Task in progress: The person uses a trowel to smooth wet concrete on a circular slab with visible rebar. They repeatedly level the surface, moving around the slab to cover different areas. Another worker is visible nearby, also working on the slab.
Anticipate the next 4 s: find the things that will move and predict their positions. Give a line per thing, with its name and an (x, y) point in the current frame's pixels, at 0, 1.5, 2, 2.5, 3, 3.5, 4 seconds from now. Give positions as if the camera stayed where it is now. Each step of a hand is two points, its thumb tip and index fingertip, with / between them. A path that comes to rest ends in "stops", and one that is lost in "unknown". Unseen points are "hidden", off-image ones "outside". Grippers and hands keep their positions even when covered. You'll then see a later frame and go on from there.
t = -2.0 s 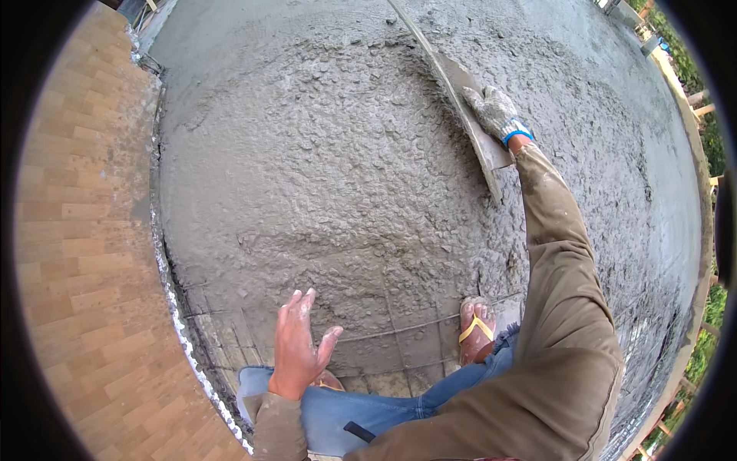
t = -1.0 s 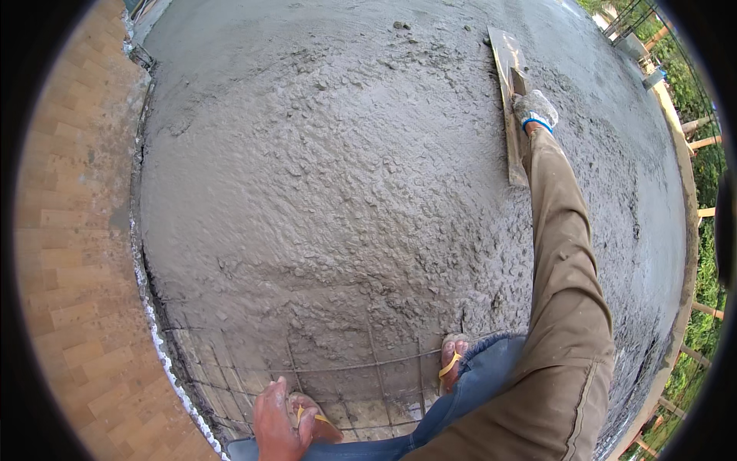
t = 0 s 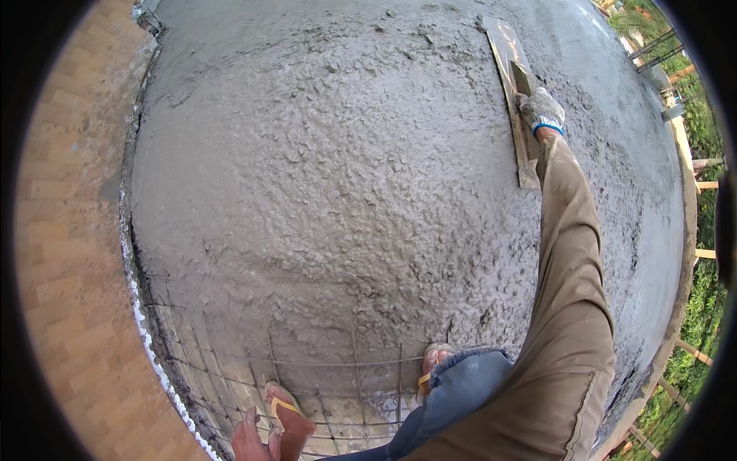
long wooden hand trowel: (519, 98) (403, 78) (425, 56) (386, 73) (381, 90) (313, 217) (423, 144)
left hand: (277, 433)/(254, 411) outside outside outside outside/(191, 458) (225, 441)/(190, 433) (216, 425)/(187, 414)
right hand: (519, 96)/(536, 98) (410, 81)/(424, 71) (426, 51)/(443, 48) (402, 79)/(413, 67) (387, 94)/(404, 84) (341, 221)/(347, 195) (435, 153)/(452, 133)

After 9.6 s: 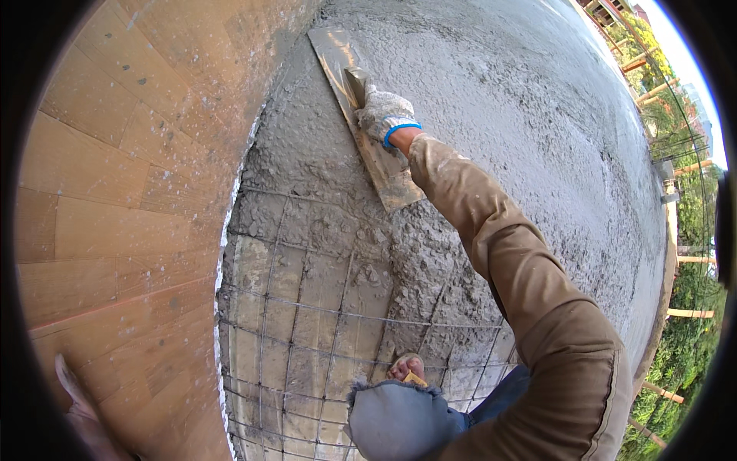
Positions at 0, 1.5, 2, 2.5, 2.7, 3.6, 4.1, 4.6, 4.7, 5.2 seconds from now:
long wooden hand trowel: (362, 113) (448, 104) (450, 118) (600, 218) (618, 239) (623, 230) (624, 240) (625, 232) (626, 238) (611, 203)
right hand: (365, 109)/(371, 93) (451, 100)/(466, 85) (462, 121)/(461, 112) (602, 226)/(610, 217) (625, 241)/(627, 238) (629, 226)/(633, 226) (623, 252)/(632, 242) (634, 229)/(634, 230) (632, 234)/(637, 236) (615, 202)/(618, 198)

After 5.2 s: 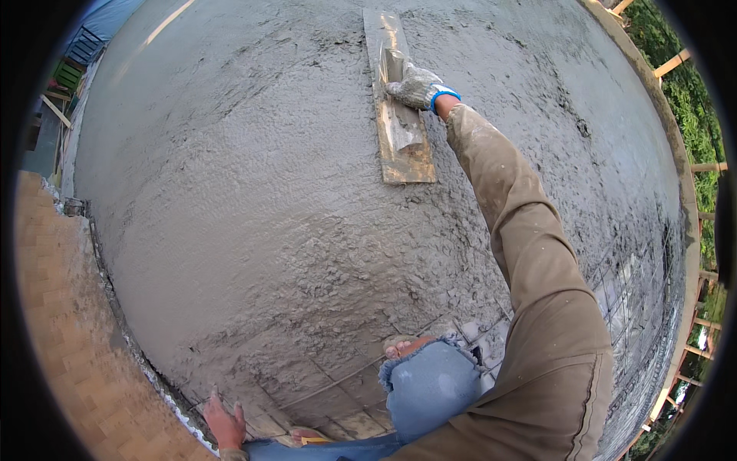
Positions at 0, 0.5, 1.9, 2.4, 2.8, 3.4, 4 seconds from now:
long wooden hand trowel: (395, 92) (371, 121) (437, 76) (393, 86) (436, 83) (403, 90) (306, 174)
left hand: (237, 409)/(212, 392) (238, 410)/(219, 393) (245, 421)/(227, 408) (248, 418)/(229, 408) (246, 429)/(229, 417) (246, 426)/(227, 412) (242, 415)/(227, 402)
right hand: (391, 88)/(404, 68) (380, 129)/(388, 94) (444, 56)/(450, 49) (388, 81)/(403, 53) (441, 64)/(450, 60) (404, 81)/(414, 56) (309, 171)/(308, 136)

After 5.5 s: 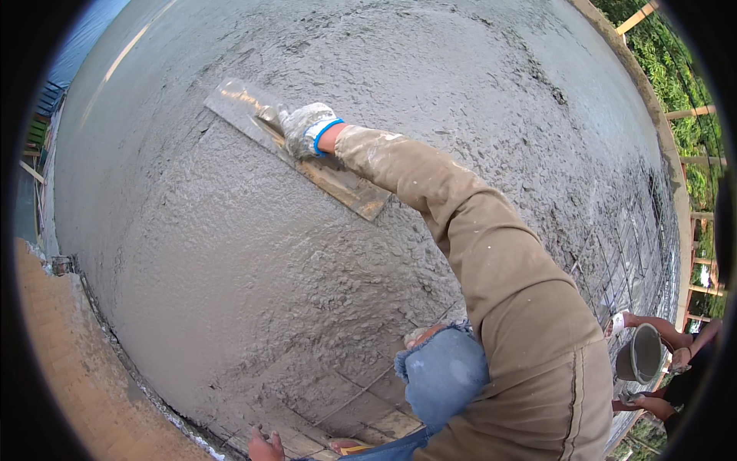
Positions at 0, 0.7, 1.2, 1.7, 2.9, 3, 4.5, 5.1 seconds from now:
long wooden hand trowel: (293, 148) (478, 101) (491, 81) (555, 133) (265, 263) (258, 273) (445, 105) (513, 88)
left hand: (280, 434)/(261, 428) (263, 416)/(248, 405) (268, 421)/(250, 415) (267, 420)/(250, 413) (290, 456)/(269, 445) outside/(273, 451) (290, 423)/(273, 417) (284, 412)/(264, 404)
right hand: (289, 133)/(287, 118) (489, 94)/(493, 72) (499, 71)/(500, 58) (557, 127)/(572, 113) (264, 258)/(245, 210) (255, 273)/(234, 226) (452, 99)/(468, 104) (523, 86)/(530, 88)

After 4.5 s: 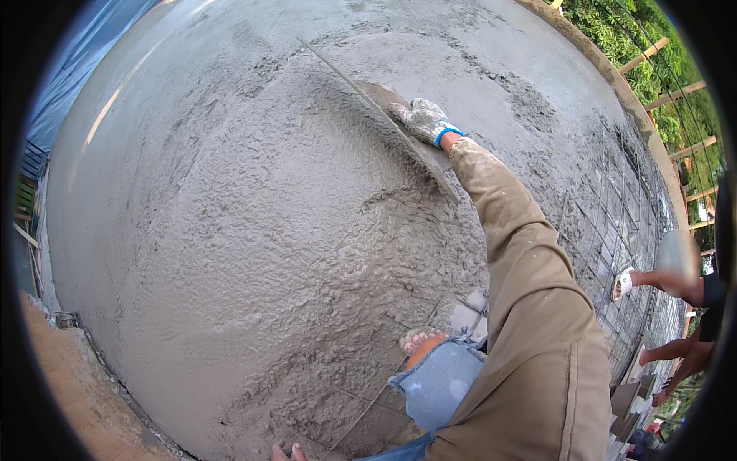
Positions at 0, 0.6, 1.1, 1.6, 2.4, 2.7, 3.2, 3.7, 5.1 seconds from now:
long wooden hand trowel: (389, 115) (457, 87) (483, 98) (350, 110) (301, 122) (307, 111) (334, 90) (361, 89) (403, 78)
left hand: (301, 445)/(284, 443) (297, 440)/(278, 435) (299, 440)/(280, 435) (311, 437)/(298, 435) (328, 454)/(308, 451) outside outside outside (328, 450)/(314, 451)
right hand: (393, 107)/(411, 110) (465, 83)/(474, 83) (482, 87)/(499, 94) (351, 107)/(364, 92) (312, 120)/(303, 98) (312, 101)/(308, 77) (336, 85)/(339, 62) (364, 81)/(382, 76) (404, 74)/(423, 73)

